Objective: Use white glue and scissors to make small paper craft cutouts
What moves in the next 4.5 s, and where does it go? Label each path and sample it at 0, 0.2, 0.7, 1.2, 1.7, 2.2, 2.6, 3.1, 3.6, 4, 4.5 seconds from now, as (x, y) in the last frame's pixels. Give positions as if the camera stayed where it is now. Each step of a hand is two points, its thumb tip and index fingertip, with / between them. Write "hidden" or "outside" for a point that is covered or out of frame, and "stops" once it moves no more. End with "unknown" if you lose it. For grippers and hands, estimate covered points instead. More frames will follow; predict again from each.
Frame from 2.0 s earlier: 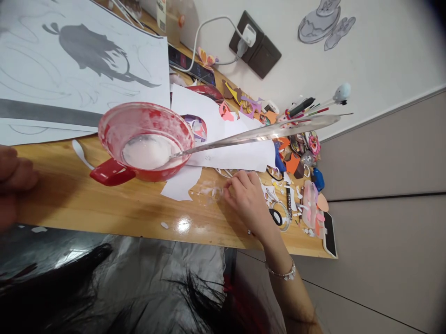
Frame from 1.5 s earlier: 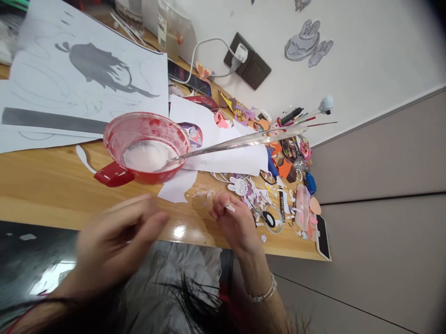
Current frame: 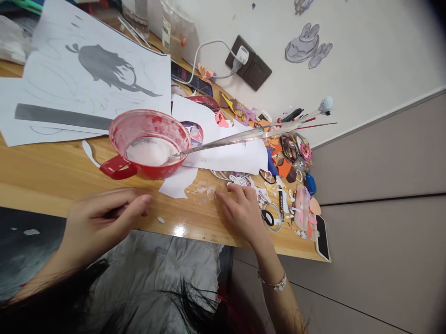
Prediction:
left hand: (147, 198)/(142, 216) (146, 197)/(139, 217) (147, 197)/(136, 220) (145, 197)/(135, 219) (145, 196)/(134, 220) stops
right hand: (225, 201)/(216, 193) (228, 199)/(219, 191) (224, 202)/(216, 194) (213, 200)/(206, 192) (214, 200)/(207, 193) (208, 199)/(204, 192) (209, 199)/(204, 192) (211, 189)/(209, 187) (208, 189)/(209, 189) stops

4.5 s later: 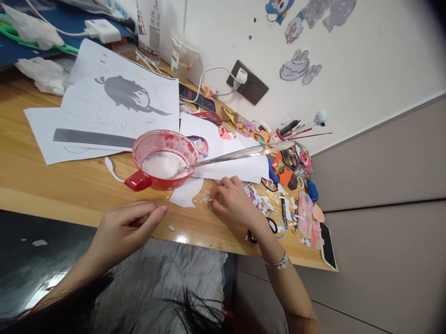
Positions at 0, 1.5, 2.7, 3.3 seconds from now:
small white paper piece: hidden (221, 234) (211, 229) (211, 226)
left hand: (162, 208)/(146, 231) (212, 234)/(213, 237) (207, 226)/(207, 228) (208, 231)/(206, 224)

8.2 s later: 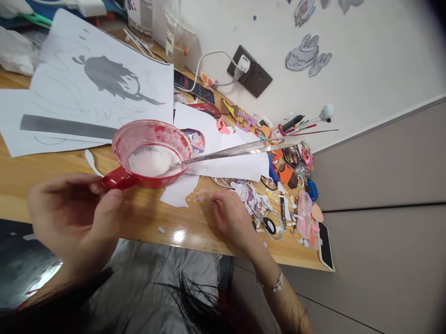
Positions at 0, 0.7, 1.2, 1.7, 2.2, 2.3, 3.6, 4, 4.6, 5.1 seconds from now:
red cup of white glue: (151, 155) (151, 155) (151, 155) (151, 155) (151, 155) (151, 155) (151, 155) (151, 155) (151, 155) (159, 162)
long metal ladle: (236, 150) (236, 150) (236, 150) (236, 150) (236, 150) (236, 150) (236, 150) (236, 150) (236, 150) (214, 165)
right hand: (218, 204)/(208, 201) (214, 207)/(203, 201) (216, 210)/(204, 204) (217, 211)/(206, 206) (222, 215)/(211, 210) (224, 216)/(213, 212) unknown

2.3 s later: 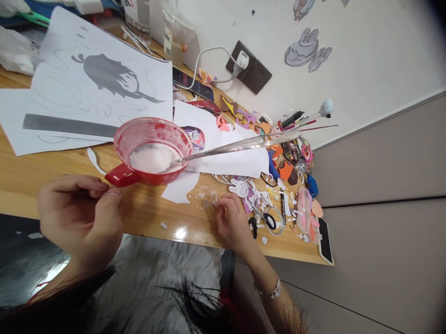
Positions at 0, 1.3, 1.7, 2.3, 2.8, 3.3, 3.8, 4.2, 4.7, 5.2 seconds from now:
red cup of white glue: (153, 152) (153, 152) (153, 152) (153, 152) (160, 159) (153, 156) (154, 158) (156, 158) (163, 160) (163, 159)
long metal ladle: (236, 146) (236, 146) (236, 146) (236, 146) (214, 161) (240, 176) (217, 210) (214, 219) (204, 207) (204, 213)

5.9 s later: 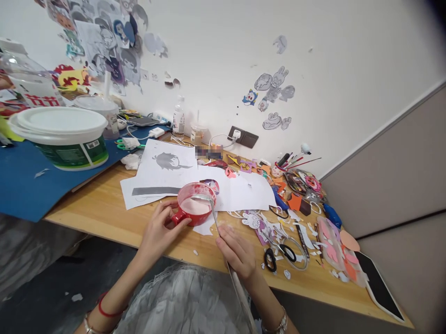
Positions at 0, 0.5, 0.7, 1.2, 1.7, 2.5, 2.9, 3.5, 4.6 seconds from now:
long metal ladle: (221, 238) (247, 209) (246, 207) (250, 207) (274, 254) (264, 269) (261, 267) (261, 266) (273, 222)
left hand: (186, 218)/(174, 223) (187, 218)/(174, 223) (187, 218)/(175, 223) (188, 218)/(177, 221) (188, 218)/(179, 217) stops
right hand: (224, 247)/(217, 239) (249, 208)/(257, 208) (250, 205)/(259, 207) (262, 208)/(267, 211) (281, 262)/(291, 271) (266, 277)/(275, 288) (265, 281)/(270, 296) (260, 274)/(265, 288) (283, 223)/(286, 227)

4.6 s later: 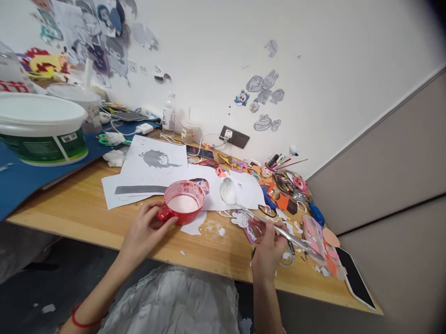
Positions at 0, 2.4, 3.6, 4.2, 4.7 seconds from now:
long metal ladle: (261, 220) (217, 198) stops
black-handled scissors: (255, 250) (271, 251) (245, 258) (238, 240) (240, 245)
left hand: (174, 217)/(167, 217) (204, 242)/(204, 241) (190, 255)/(202, 233) (242, 284)/(265, 273) (246, 283)/(264, 265)
right hand: (270, 221)/(273, 224) (264, 258)/(273, 250) (247, 272)/(246, 268) (243, 283)/(239, 281) (246, 269)/(242, 259)

